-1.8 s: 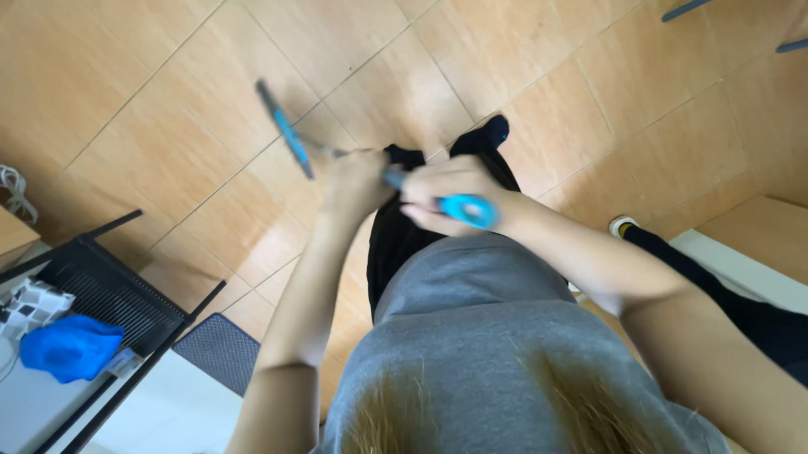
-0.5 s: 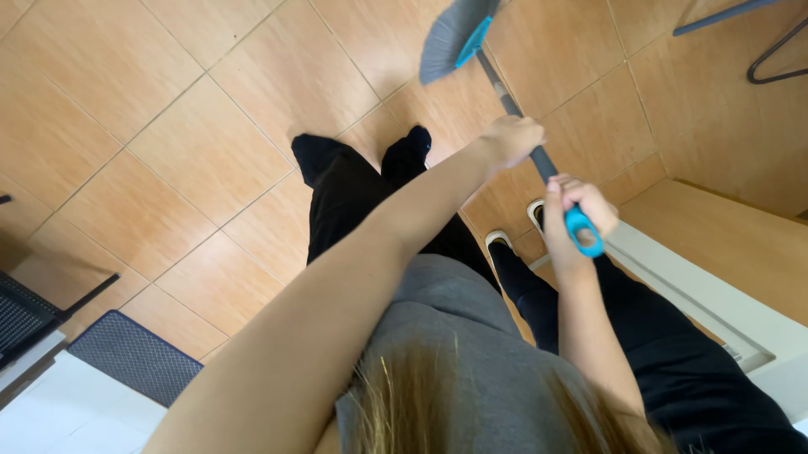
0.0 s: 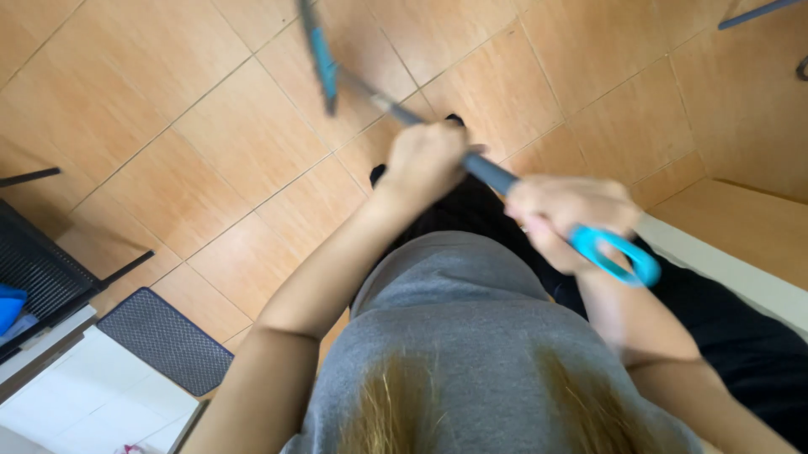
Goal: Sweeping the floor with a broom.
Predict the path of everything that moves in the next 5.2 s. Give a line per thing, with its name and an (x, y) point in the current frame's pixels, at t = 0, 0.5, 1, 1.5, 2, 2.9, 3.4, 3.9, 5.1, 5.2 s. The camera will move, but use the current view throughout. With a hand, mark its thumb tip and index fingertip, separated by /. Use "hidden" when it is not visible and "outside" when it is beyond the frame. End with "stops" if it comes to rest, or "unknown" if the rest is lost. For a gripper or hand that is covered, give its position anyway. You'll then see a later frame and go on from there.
gray and turquoise broom: (407, 117) (368, 203) (555, 107) outside outside outside outside outside outside outside
left hand: (483, 152)/(459, 157) (385, 189)/(377, 193) (604, 124)/(593, 120) outside outside outside outside outside outside outside
right hand: (526, 210)/(547, 228) (373, 236)/(392, 237) (786, 106)/(749, 126) outside outside outside outside outside outside outside

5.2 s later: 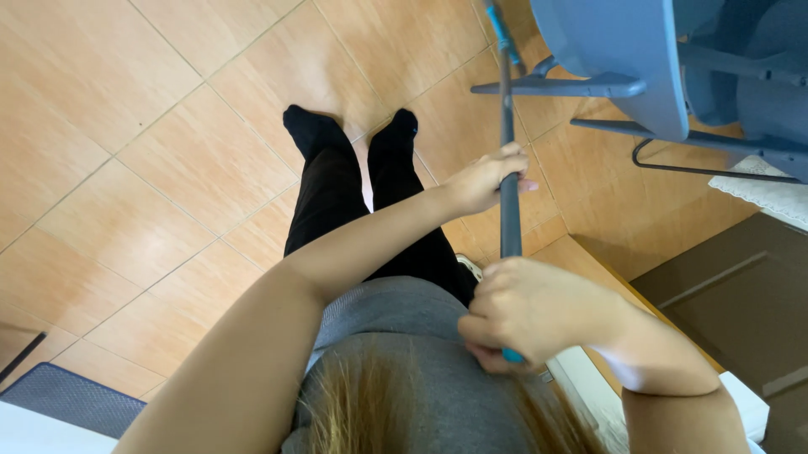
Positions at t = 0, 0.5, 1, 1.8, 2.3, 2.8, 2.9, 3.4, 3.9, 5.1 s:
gray and turquoise broom: (508, 131) (495, 97) (513, 94) (354, 144) (443, 211) (643, 317) (665, 307) (623, 240) (627, 230) (411, 200)
left hand: (531, 185)/(515, 177) (484, 136)/(492, 134) (526, 142)/(521, 136) (395, 189)/(407, 185) (443, 188)/(440, 184) (623, 324)/(629, 311) (648, 316)/(647, 305) (605, 221)/(597, 214) (635, 237)/(621, 229) (426, 186)/(429, 176)
right hand: (478, 346)/(497, 335) (446, 221)/(464, 223) (451, 213)/(476, 226) (379, 387)/(414, 402) (438, 311)/(459, 312) outside outside (676, 315)/(667, 312) (668, 329)/(664, 329) (408, 280)/(422, 277)

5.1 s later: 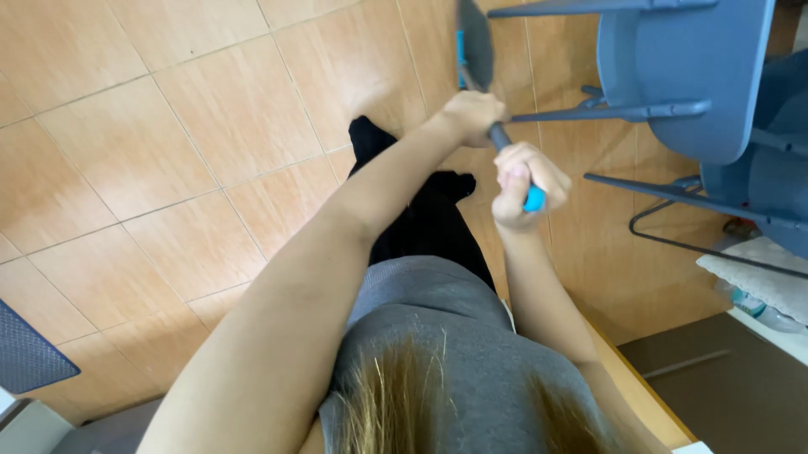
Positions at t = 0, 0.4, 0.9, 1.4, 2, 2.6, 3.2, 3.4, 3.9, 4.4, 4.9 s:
gray and turquoise broom: (495, 131) (420, 74) (361, 68) outside outside outside outside outside outside outside outside
left hand: (489, 146)/(494, 138) (488, 147)/(471, 130) (364, 80)/(361, 84) outside outside outside outside outside outside outside outside
right hand: (517, 160)/(513, 180) (583, 351)/(607, 363) (404, 31)/(411, 54) outside outside outside outside outside outside outside unknown

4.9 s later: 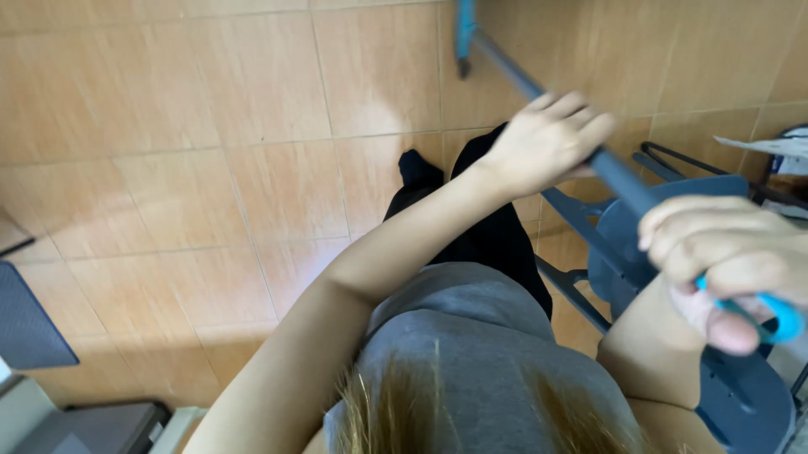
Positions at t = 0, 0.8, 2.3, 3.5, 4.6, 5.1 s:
gray and turquoise broom: (532, 91) (684, 110) outside outside outside outside
left hand: (596, 171)/(597, 135) (637, 128)/(641, 119) outside (784, 99)/(788, 96) outside outside
right hand: (740, 300)/(735, 273) (783, 122)/(777, 126) outside outside outside outside

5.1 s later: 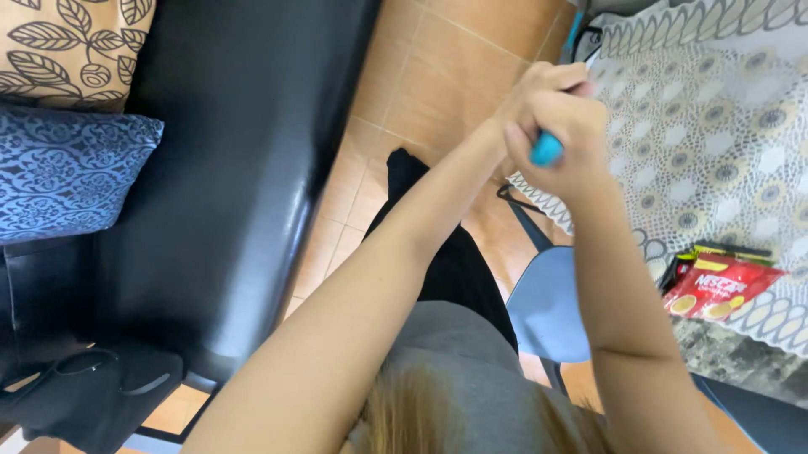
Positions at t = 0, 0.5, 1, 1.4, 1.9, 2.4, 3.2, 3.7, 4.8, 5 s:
gray and turquoise broom: (567, 57) (447, 96) (581, 169) (480, 113) (511, 164) (426, 230) (450, 79) (518, 30) outside outside
left hand: (585, 101)/(567, 94) (466, 71)/(464, 77) (613, 177)/(605, 171) (500, 116)/(496, 111) (624, 209)/(618, 184) (427, 222)/(414, 215) (489, 88)/(494, 65) (539, 54)/(547, 37) outside (685, 7)/outside
right hand: (512, 128)/(543, 142) (440, 166)/(457, 166) (592, 203)/(609, 219) (531, 136)/(537, 147) outside (452, 225)/(468, 229) (680, 97)/(675, 113) (722, 12)/(704, 50) outside outside

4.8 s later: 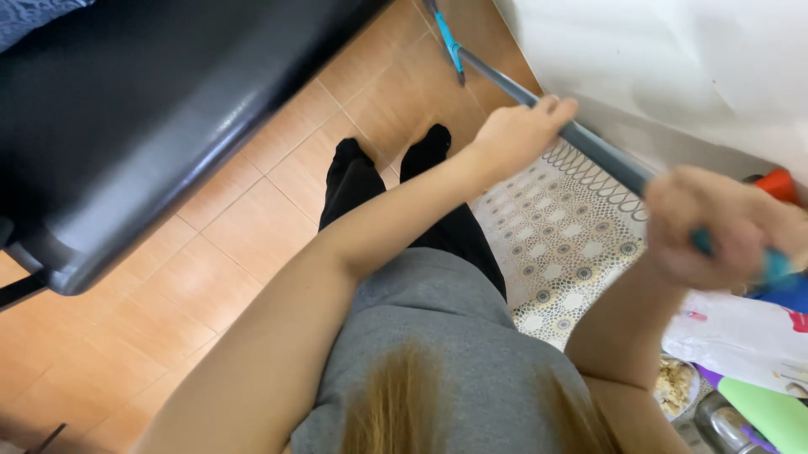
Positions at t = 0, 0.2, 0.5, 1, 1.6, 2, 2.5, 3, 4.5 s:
gray and turquoise broom: (526, 100) (506, 128) (515, 124) (522, 127) (247, 294) (110, 410) (37, 440) outside outside
left hand: (557, 136)/(562, 110) (553, 170)/(558, 143) (518, 137)/(514, 117) (595, 179)/(593, 149) (300, 238)/(296, 235) (172, 336)/(162, 340) (116, 365)/(124, 362) (66, 416)/(80, 413) outside
right hand: (733, 229)/(719, 229) (740, 298)/(764, 306) (635, 161)/(632, 177) outside (257, 425)/(299, 376) outside outside outside outside

